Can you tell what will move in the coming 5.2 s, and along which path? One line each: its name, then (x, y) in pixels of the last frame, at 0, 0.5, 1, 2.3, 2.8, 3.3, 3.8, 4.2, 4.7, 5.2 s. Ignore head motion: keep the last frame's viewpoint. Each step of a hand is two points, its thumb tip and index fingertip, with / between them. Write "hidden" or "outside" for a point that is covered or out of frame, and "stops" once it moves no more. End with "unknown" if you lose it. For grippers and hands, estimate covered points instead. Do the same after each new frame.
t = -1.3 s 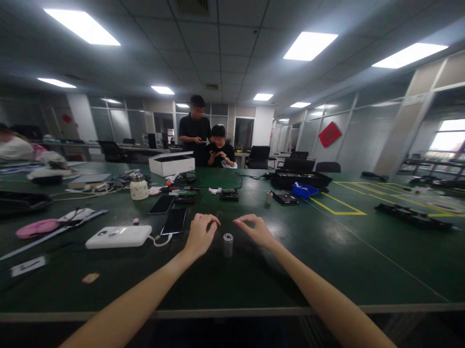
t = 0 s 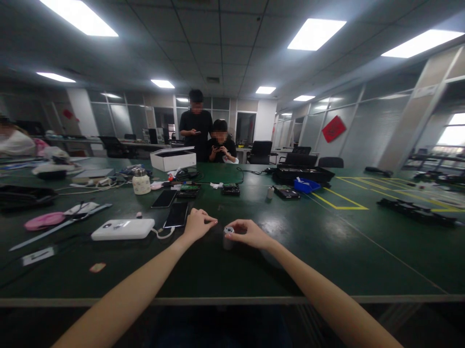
left hand: (217, 219)/(217, 218) (228, 227)/(229, 226) (230, 229)/(232, 226) (211, 217)/(214, 228) (223, 220)/(226, 222) (229, 224)/(229, 223) (219, 220)/(218, 219) (229, 227)/(230, 225) (230, 226)/(230, 225) (220, 218)/(227, 216)
right hand: (226, 237)/(225, 230) (226, 238)/(226, 232) (227, 237)/(226, 231) (229, 225)/(228, 224) (227, 230)/(230, 230) (227, 234)/(225, 226) (226, 233)/(225, 227) (227, 234)/(224, 233) (228, 234)/(224, 229) (228, 230)/(226, 228)

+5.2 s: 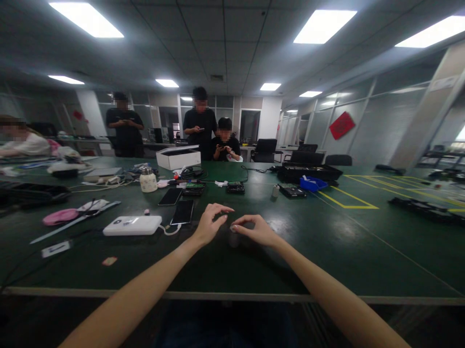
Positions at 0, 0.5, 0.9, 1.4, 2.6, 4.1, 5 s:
left hand: (226, 216)/(233, 214) (216, 214)/(218, 226) (216, 215)/(215, 226) (221, 217)/(224, 225) (231, 217)/(232, 215) (227, 215)/(230, 213) (218, 214)/(223, 223)
right hand: (234, 228)/(231, 226) (245, 215)/(244, 215) (244, 214)/(242, 214) (234, 224)/(232, 225) (232, 237)/(234, 231) (238, 216)/(237, 217) (235, 224)/(233, 224)

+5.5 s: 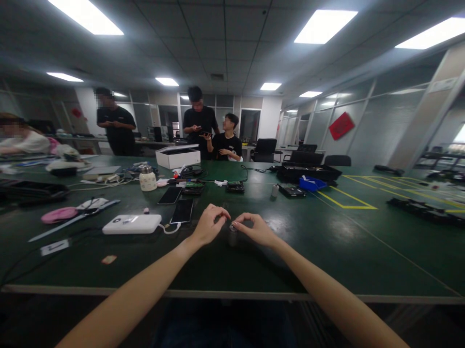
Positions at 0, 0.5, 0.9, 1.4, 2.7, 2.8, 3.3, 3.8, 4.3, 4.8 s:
left hand: (224, 217)/(230, 220) (234, 223)/(236, 222) (236, 227)/(238, 226) (222, 216)/(221, 215) (236, 224)/(237, 222) (236, 224)/(238, 223) (235, 223)/(238, 223) (234, 227)/(238, 225) (227, 215)/(231, 220) (220, 213)/(218, 226)
right hand: (233, 224)/(234, 227) (233, 228)/(232, 225) (234, 236)/(230, 229) (233, 240)/(231, 229) (234, 240)/(234, 231) (234, 241)/(234, 231) (234, 241)/(234, 231) (233, 238)/(233, 230) (233, 223)/(232, 225) (246, 220)/(246, 219)

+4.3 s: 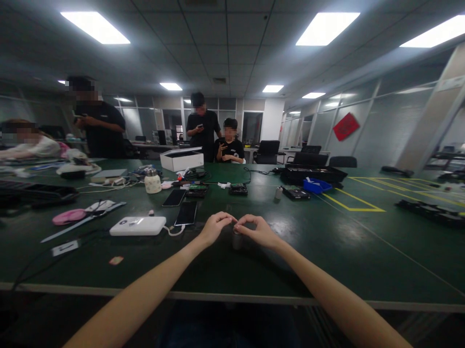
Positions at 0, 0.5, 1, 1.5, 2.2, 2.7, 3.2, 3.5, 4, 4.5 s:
left hand: (231, 217)/(235, 222) (224, 215)/(221, 228) (227, 212)/(226, 226) (231, 214)/(230, 226) (240, 228)/(240, 228) (220, 218)/(218, 218) (238, 223)/(239, 222) (239, 227)/(240, 226) (224, 217)/(234, 217) (221, 220)/(223, 228)
right hand: (236, 226)/(236, 228) (250, 223)/(249, 222) (238, 227)/(235, 226) (236, 229)/(238, 230) (237, 242)/(234, 230) (237, 243)/(234, 230) (238, 243)/(238, 233) (238, 243)/(238, 233) (236, 230)/(236, 230) (237, 228)/(236, 229)

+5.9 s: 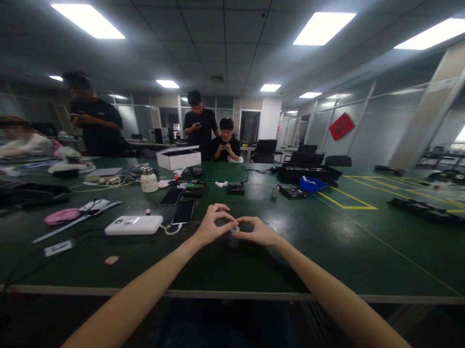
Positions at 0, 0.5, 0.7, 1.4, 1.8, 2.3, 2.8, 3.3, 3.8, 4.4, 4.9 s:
left hand: (234, 224)/(234, 222) (235, 227)/(237, 227) (231, 215)/(232, 214) (229, 216)/(229, 215) (233, 225)/(234, 223) (236, 228)/(237, 226) (221, 213)/(231, 211) (217, 212)/(227, 215) (218, 213)/(227, 215) (222, 215)/(230, 218) (236, 227)/(234, 225)
right hand: (234, 234)/(231, 225) (233, 236)/(231, 232) (233, 236)/(232, 232) (233, 236)/(232, 232) (233, 236)/(232, 233) (233, 237)/(232, 233) (233, 230)/(230, 227) (249, 216)/(248, 215) (234, 224)/(232, 222) (232, 228)/(234, 228) (232, 241)/(232, 231)

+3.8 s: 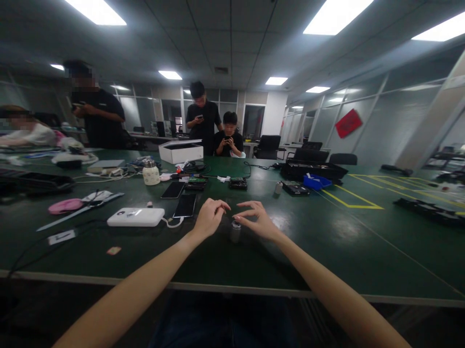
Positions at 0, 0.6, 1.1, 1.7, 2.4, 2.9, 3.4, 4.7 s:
left hand: (221, 207)/(230, 209) (225, 209)/(233, 212) (239, 221)/(237, 220) (225, 203)/(224, 203) (238, 222)/(239, 220) (238, 220)/(239, 220) (221, 205)/(231, 208) (222, 210)/(227, 218)
right hand: (237, 218)/(235, 217) (235, 223)/(236, 223) (234, 235)/(234, 225) (235, 235)/(237, 226) (235, 235)/(237, 226) (235, 236)/(237, 226) (236, 220)/(236, 221) (237, 219)/(236, 219)

